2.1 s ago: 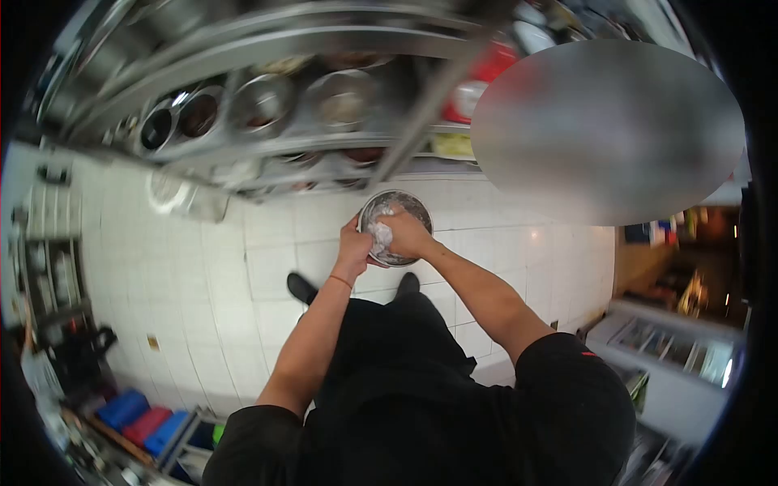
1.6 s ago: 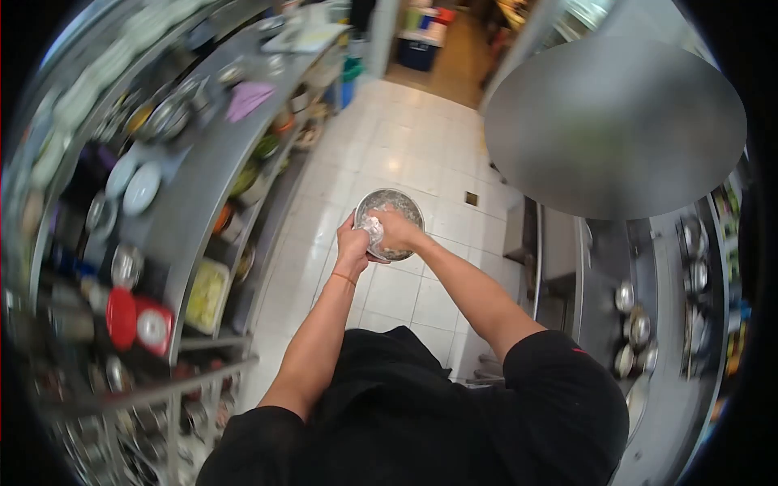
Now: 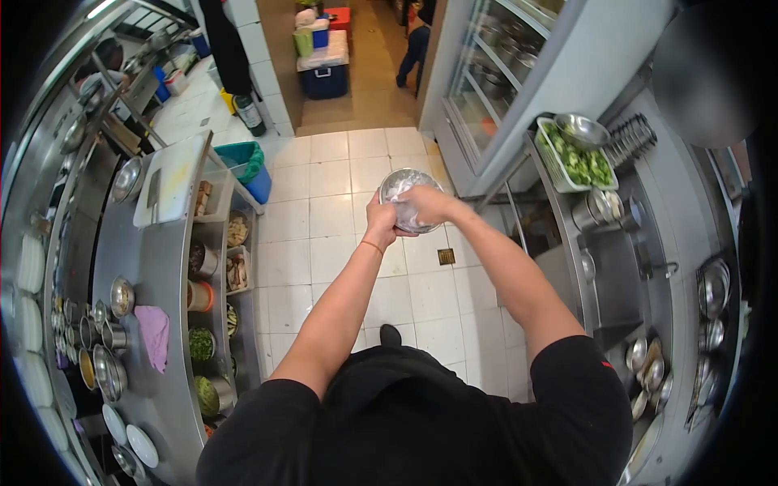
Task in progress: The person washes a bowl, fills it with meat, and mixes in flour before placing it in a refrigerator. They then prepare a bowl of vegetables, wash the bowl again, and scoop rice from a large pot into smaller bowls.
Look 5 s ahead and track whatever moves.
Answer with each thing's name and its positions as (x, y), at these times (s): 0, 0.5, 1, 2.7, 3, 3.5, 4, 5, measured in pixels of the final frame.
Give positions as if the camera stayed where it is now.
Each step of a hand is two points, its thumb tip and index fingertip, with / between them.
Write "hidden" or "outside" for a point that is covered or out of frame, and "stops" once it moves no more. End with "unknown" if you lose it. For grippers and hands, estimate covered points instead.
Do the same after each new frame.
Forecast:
steel bowl of floured meat: (411, 200) (376, 172) (332, 159) (114, 197) hidden hidden hidden hidden
left hand: (395, 203)/(393, 181) (359, 178)/(358, 159) (318, 164)/(319, 147) (106, 215)/(103, 213) (187, 131)/(184, 131) (551, 223)/(547, 227) (655, 277)/(654, 279) (632, 282)/(624, 289)
right hand: (418, 216)/(398, 200) (375, 179)/(368, 166) (333, 176)/(326, 163) (319, 150)/(321, 149) (465, 204)/(463, 202) (605, 311)/(601, 310) (603, 315)/(602, 314) (625, 289)/(623, 288)

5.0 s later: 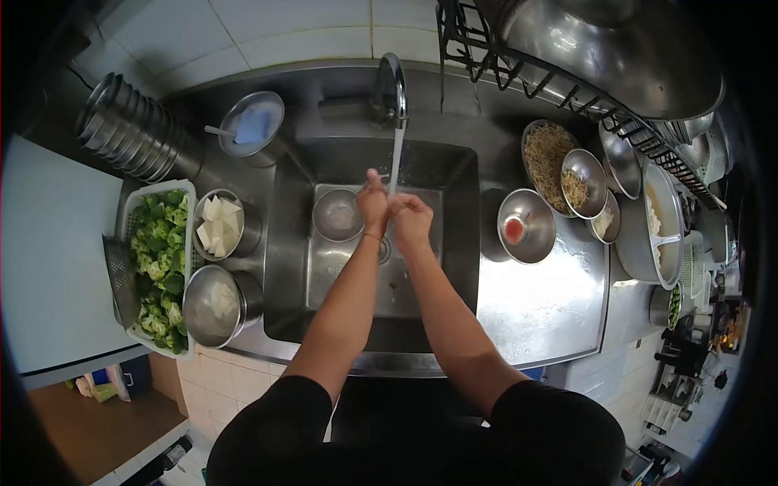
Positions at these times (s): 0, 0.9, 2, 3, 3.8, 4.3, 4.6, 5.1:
small steel mixing bowl: hidden hidden (709, 99) (672, 85) (183, 396) outside outside (96, 385)
glass refrigerator door: (126, 303) (126, 303) (126, 303) (126, 303) (126, 303) (107, 313) (122, 282) (96, 413)
left hand: (383, 169)/(391, 186) (371, 183)/(379, 177) (416, 117)/(415, 125) (256, 402)/(253, 399) (181, 402)/(168, 385) outside outside (96, 392)/(91, 383)
right hand: (390, 194)/(387, 191) (396, 158)/(388, 157) (706, 161)/(710, 153) unknown

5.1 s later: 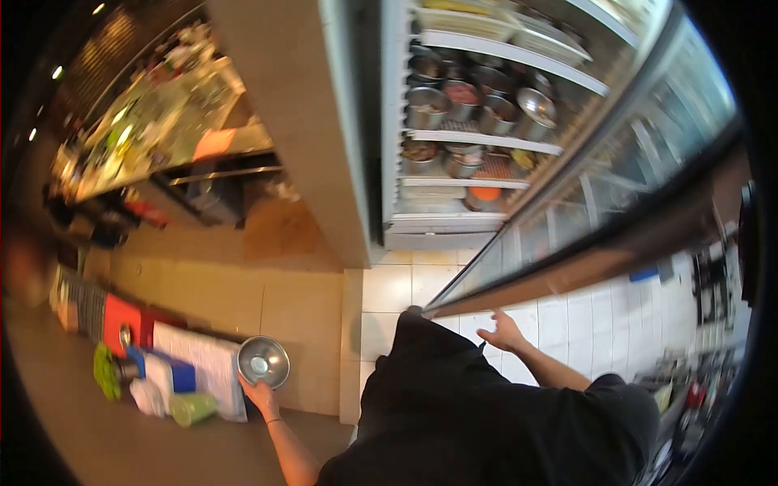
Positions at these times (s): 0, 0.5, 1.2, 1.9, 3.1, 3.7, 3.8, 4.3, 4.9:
small steel mixing bowl: (263, 363) (321, 270) (492, 194) (501, 180) (550, 397) (597, 299) (623, 301) (698, 339) (707, 353)
glass refrigerator door: (602, 194) (612, 153) (612, 153) (612, 153) (612, 153) hidden hidden hidden hidden
purple cloth: (634, 466) (634, 466) (634, 466) (634, 466) (634, 466) (637, 454) (634, 457) (685, 400) (696, 403)
yellow pineapple chunks: hidden hidden hidden hidden (550, 401) (594, 304) (620, 305) (696, 342) (707, 353)
left hand: (260, 378)/(242, 363) (308, 272)/(306, 249) (483, 193)/(482, 185) (498, 176)/(496, 175) (547, 393)/(552, 386) (598, 302)/(592, 296) (625, 304)/(619, 298) (698, 336)/(697, 335) (710, 348)/(708, 354)
right hand: (475, 330)/(485, 316) (490, 348)/(498, 353) (504, 164)/(503, 163) (505, 155)/(506, 156) (604, 402)/(611, 390) (636, 454)/(637, 459) (631, 456)/(632, 461) (678, 402)/(679, 403) (725, 353)/(727, 352)

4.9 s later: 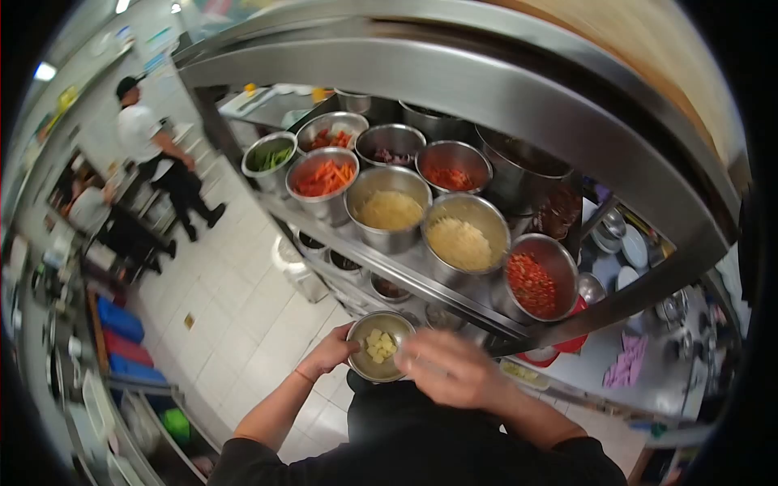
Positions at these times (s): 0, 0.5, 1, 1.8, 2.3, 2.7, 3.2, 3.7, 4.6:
small steel mixing bowl: (382, 346) (294, 300) (276, 256) (274, 260) (249, 238) (248, 222) (252, 224) (255, 235) (327, 323)
yellow pineapple chunks: (381, 346) (292, 301) (271, 263) (268, 264) (245, 240) (243, 226) (248, 224) (250, 236) hidden
handful of red onion pieces: hidden (388, 153) (381, 142) (277, 258) (254, 236) (252, 220) (260, 227) (263, 238) (341, 329)
handful of red pepper pieces: hidden hidden hidden (321, 147) (320, 143) (303, 113) (239, 222) (243, 232) (314, 334)
left hand: (357, 344)/(365, 325) (268, 296)/(288, 278) (245, 260)/(269, 238) (243, 260)/(271, 235) (223, 237)/(250, 218) (224, 220)/(251, 206) (228, 219)/(257, 203) (230, 230)/(261, 212) (293, 321)/(316, 294)
right hand: (433, 356)/(420, 344) (388, 158)/(378, 156) (381, 138)/(380, 132) (318, 136)/(314, 129) (325, 151)/(324, 145) (309, 119)/(308, 114) (393, 87)/(401, 85) (440, 53)/(449, 52) (417, 122)/(421, 113)

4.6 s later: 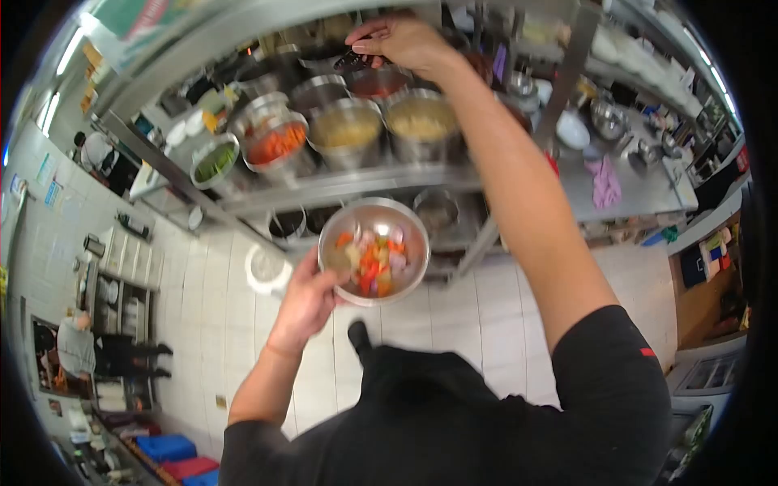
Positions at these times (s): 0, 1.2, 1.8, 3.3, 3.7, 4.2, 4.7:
small steel mixing bowl: (373, 250) (609, 169) (612, 178) (619, 170) (637, 164) stops
purple cloth: (604, 182) (636, 192) (652, 191) (652, 191) (652, 191) (615, 190) (586, 185)
white squarish dish: hidden hidden (669, 86) (633, 172) stops
white squarish dish: hidden hidden (679, 95) (668, 155) (639, 169) hidden hidden
round steel bowl: hidden (533, 147) (533, 147) (533, 147) (533, 147) (530, 147) (599, 157)
handful of red pepper pieces: (372, 262) (620, 170) (622, 178) (632, 171) (650, 163) (645, 163) hidden
handful of dark dried chilies: (354, 58) (627, 156) (625, 166) (633, 161) (651, 156) (645, 156) hidden
left hand: (344, 267)/(345, 237) (601, 177)/(597, 166) (608, 189)/(599, 181) (611, 173)/(603, 174) (625, 157)/(621, 163) (527, 160)/(515, 158) (588, 174)/(598, 152)
right hand: (359, 50)/(356, 45) (643, 181)/(644, 173) (689, 99)/(688, 94) (675, 163)/(674, 159) (651, 177)/(650, 169) (613, 182)/(610, 182) (586, 187)/(576, 183)

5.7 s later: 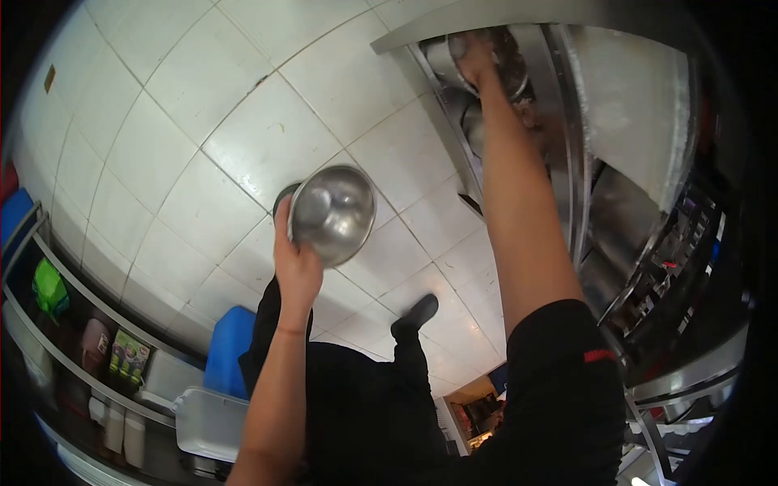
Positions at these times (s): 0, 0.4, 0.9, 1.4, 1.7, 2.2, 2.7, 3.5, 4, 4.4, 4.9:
round steel bowl: (332, 215) (436, 102) (490, 234) (619, 447) (664, 418) (663, 420) (662, 423) (662, 425) (661, 426) (661, 425) (659, 431)
pale raw meat slices: hidden (479, 66) (469, 211) (614, 435) (663, 414) (661, 424) (662, 418) (658, 434) (659, 424) (660, 412) (658, 419)
left hand: (303, 238)/(295, 192) (404, 121)/(393, 81) (432, 225)/(446, 174) (613, 438)/(629, 421) (667, 413)/(678, 396) (667, 418)/(672, 402) (665, 420)/(675, 403) (666, 419)/(673, 405) (665, 421)/(672, 406) (664, 419)/(672, 405) (665, 426)/(668, 412)
right hand: (449, 55)/(461, 29) (480, 64)/(484, 68) (465, 242)/(467, 206) (608, 442)/(617, 437) (667, 423)/(673, 417) (676, 436)/(681, 431) (672, 424)/(675, 418) unknown

